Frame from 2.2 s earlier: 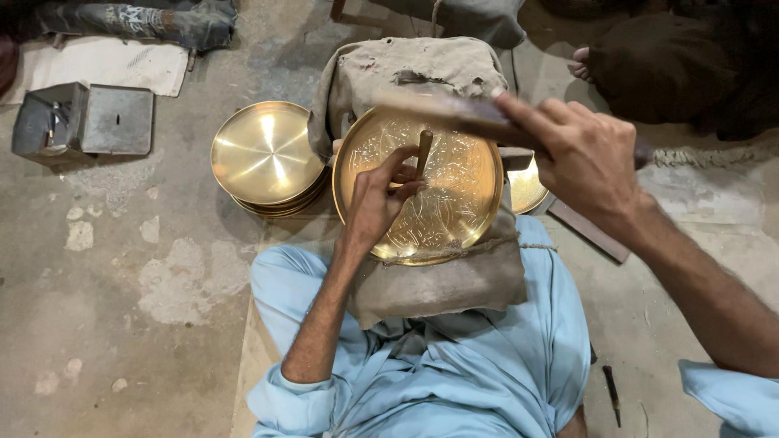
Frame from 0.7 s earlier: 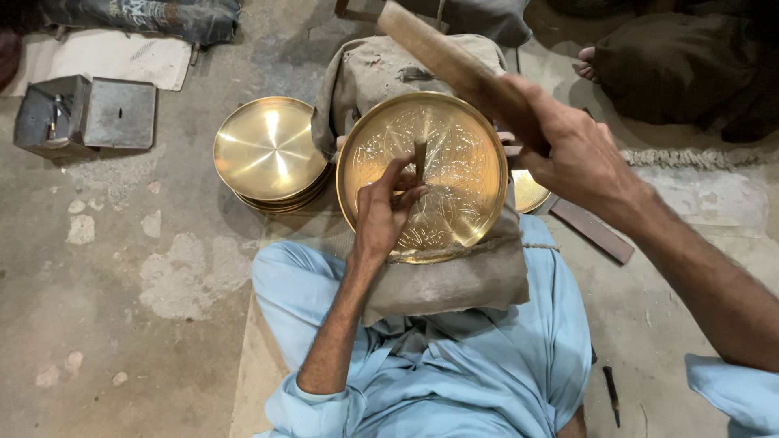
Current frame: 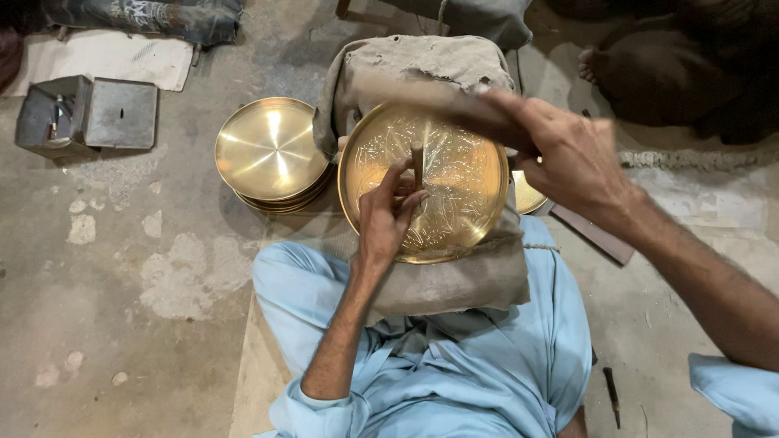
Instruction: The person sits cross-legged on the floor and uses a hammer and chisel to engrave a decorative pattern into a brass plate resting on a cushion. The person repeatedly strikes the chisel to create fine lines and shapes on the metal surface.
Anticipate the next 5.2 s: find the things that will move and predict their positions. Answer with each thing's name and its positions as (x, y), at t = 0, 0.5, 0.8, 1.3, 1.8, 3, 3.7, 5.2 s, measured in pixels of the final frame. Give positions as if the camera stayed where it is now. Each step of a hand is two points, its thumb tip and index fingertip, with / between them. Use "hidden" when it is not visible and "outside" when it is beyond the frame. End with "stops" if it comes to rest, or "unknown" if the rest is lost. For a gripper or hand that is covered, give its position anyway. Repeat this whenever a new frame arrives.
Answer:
wooden striking stick: (472, 113) (467, 115) (485, 122) (490, 92) (482, 121) (460, 81) (481, 122) (484, 100)
small metal chisel: (417, 168) (419, 173) (399, 168) (413, 148) (414, 152) (417, 152) stops
left hand: (425, 191)/(416, 158) (426, 190)/(419, 162) (418, 170)/(408, 154) (425, 173)/(411, 138) (425, 174)/(410, 143) (425, 175)/(416, 140) (421, 178)/(414, 143) (425, 182)/(419, 150)
right hand: (519, 147)/(491, 96) (512, 147)/(488, 97) (533, 159)/(509, 104) (530, 152)/(529, 89) (531, 131)/(511, 94) (516, 125)/(502, 92) (531, 138)/(509, 113) (518, 141)/(507, 107)

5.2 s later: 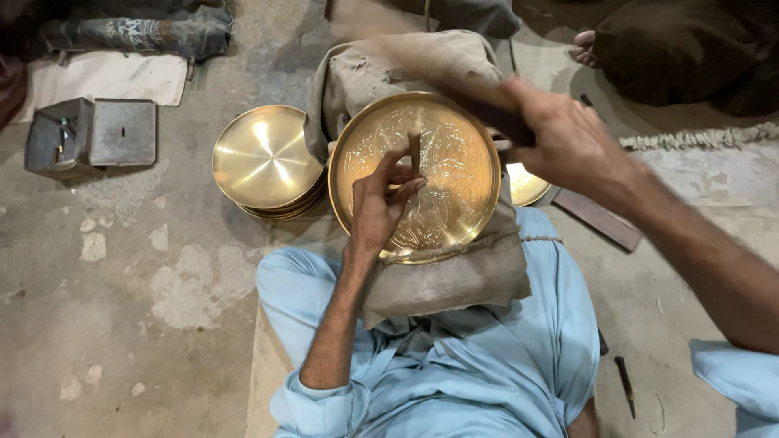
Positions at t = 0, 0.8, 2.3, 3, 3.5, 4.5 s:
wooden striking stick: (475, 94) (495, 115) (500, 125) (491, 151) (561, 148) (470, 82)
small metal chisel: (415, 156) (419, 157) (432, 167) (434, 174) (407, 144) (409, 148)
left hand: (422, 180)/(413, 149) (419, 185)/(415, 149) (426, 197)/(427, 161) (425, 201)/(431, 165) (419, 172)/(402, 135) (419, 174)/(406, 140)
right hand: (512, 132)/(498, 98) (516, 143)/(508, 109) (537, 164)/(532, 133) (551, 184)/(535, 154) (484, 245)/(488, 231) (519, 129)/(492, 65)

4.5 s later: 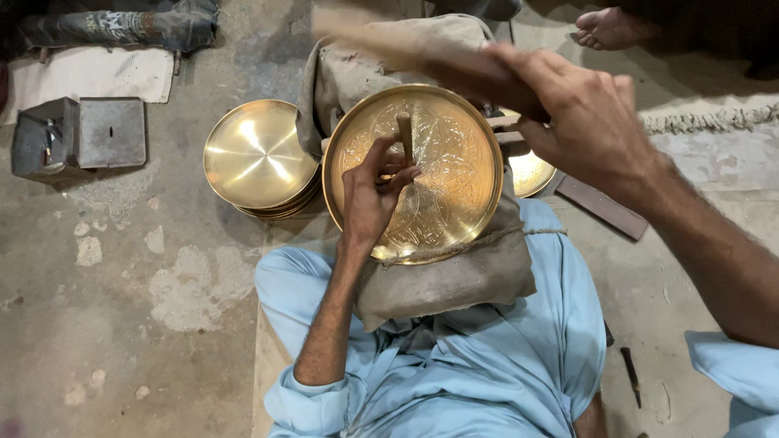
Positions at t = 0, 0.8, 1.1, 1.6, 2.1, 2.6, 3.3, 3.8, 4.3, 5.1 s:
wooden striking stick: (469, 71) (486, 97) (495, 111) (512, 130) (554, 182) (535, 174) (579, 189) (569, 164) (554, 87) (539, 122)
small metal chisel: (407, 141) (411, 145) (416, 149) (439, 155) (455, 176) (452, 164) (462, 178) (454, 164) (423, 150) (416, 147)
left hand: (418, 168)/(403, 133) (419, 173)/(407, 137) (420, 178)/(410, 144) (422, 180)/(434, 143) (429, 189)/(456, 167) (429, 182)/(456, 152) (430, 189)/(461, 169) (428, 185)/(452, 152) (416, 174)/(420, 138) (420, 170)/(413, 132)
right hand: (521, 119)/(491, 52) (540, 126)/(508, 69) (540, 130)/(510, 80) (555, 163)/(548, 114) (533, 200)/(555, 167) (535, 206)/(551, 167) (539, 200)/(562, 167) (538, 192)/(554, 157) (552, 146)/(558, 85) (581, 137)/(542, 83)

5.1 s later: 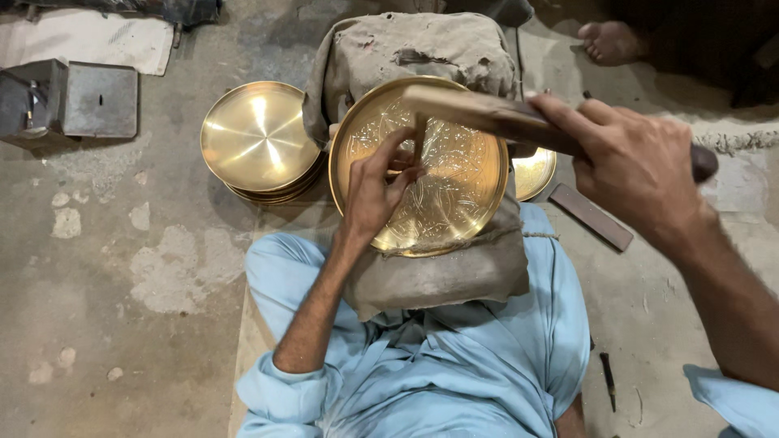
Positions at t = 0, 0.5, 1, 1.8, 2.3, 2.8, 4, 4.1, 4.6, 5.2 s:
wooden striking stick: (542, 128) (545, 167) (571, 178) (556, 123) (532, 77) (521, 76) (517, 108) (533, 116) (527, 115) (531, 131)
small metal chisel: (419, 142) (454, 158) (465, 161) (439, 144) (423, 145) (421, 151) (420, 153) (423, 151) stops
left hand: (420, 166)/(418, 128) (436, 180)/(462, 145) (439, 175)/(469, 145) (429, 170)/(435, 134) (426, 164)/(418, 128) (429, 167)/(418, 130) (431, 175)/(418, 140) (432, 176)/(421, 143) (432, 176)/(419, 142) (429, 177)/(426, 142)
right hand: (580, 146)/(549, 90) (566, 205)/(567, 153) (573, 190)/(589, 138) (592, 148)/(557, 93) (577, 121)/(545, 62) (571, 120)/(532, 65) (557, 130)/(521, 81) (564, 122)/(521, 86) (561, 126)/(513, 86) (561, 137)/(526, 91)

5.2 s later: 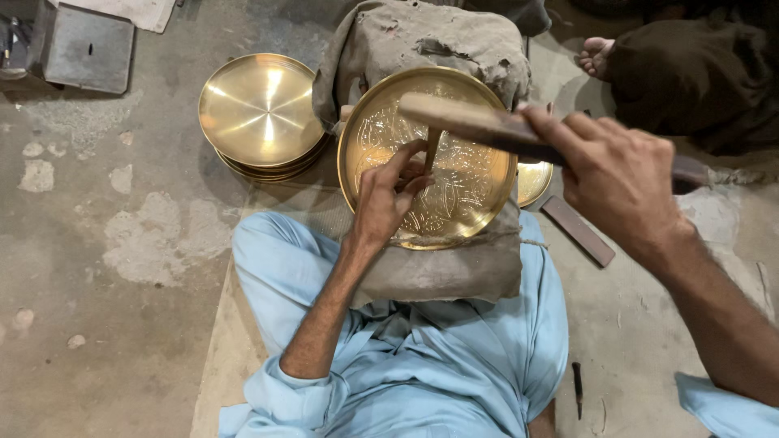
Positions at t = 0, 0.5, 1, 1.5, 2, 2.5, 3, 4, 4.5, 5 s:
wooden striking stick: (536, 139) (542, 148) (531, 173) (511, 132) (532, 125) (537, 137) (535, 148) (535, 128) (541, 116) (538, 114)
small metal chisel: (431, 151) (437, 155) (345, 162) (308, 192) (395, 136) (432, 132) (428, 138) (433, 134) stops
left hand: (429, 173)/(431, 138) (429, 182)/(432, 146) (362, 180)/(339, 147) (328, 219)/(301, 179) (403, 162)/(392, 120) (420, 160)/(433, 119) (418, 161)/(431, 125) (422, 163)/(437, 126) stops
right hand: (564, 149)/(537, 99) (571, 167)/(539, 118) (502, 201)/(521, 172) (490, 160)/(512, 122) (476, 183)/(492, 153) (525, 194)/(540, 153) (551, 180)/(558, 126) (551, 160)/(546, 103) (552, 172)/(553, 125) (546, 167)/(541, 107)

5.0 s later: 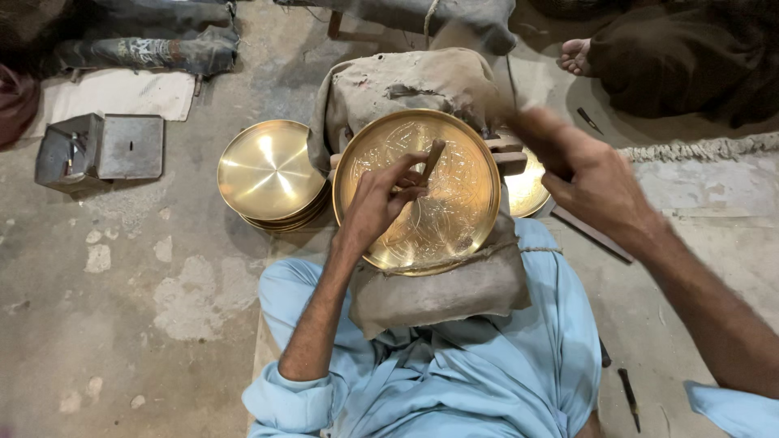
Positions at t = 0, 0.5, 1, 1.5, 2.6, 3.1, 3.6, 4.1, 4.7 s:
wooden striking stick: (523, 124) (520, 128) (518, 126) (510, 119) (489, 112) (478, 108) (476, 109) (470, 120) (500, 127)
small metal chisel: (431, 163) (430, 164) (428, 167) (421, 173) (421, 176) (418, 176) (416, 177) (414, 180) (405, 158)
left hand: (427, 189)/(434, 153) (424, 192)/(427, 154) (424, 197)/(424, 162) (421, 200)/(416, 162) (425, 198)/(418, 164) (424, 200)/(416, 169) (423, 203)/(413, 168) (422, 205)/(409, 174) (421, 183)/(401, 153)
right hand: (544, 173)/(524, 118) (549, 174)/(524, 124) (548, 168)/(520, 122) (538, 160)/(509, 122) (522, 159)/(502, 104) (515, 154)/(493, 101) (515, 151)/(492, 100) (502, 150)/(485, 106) (530, 149)/(521, 109)

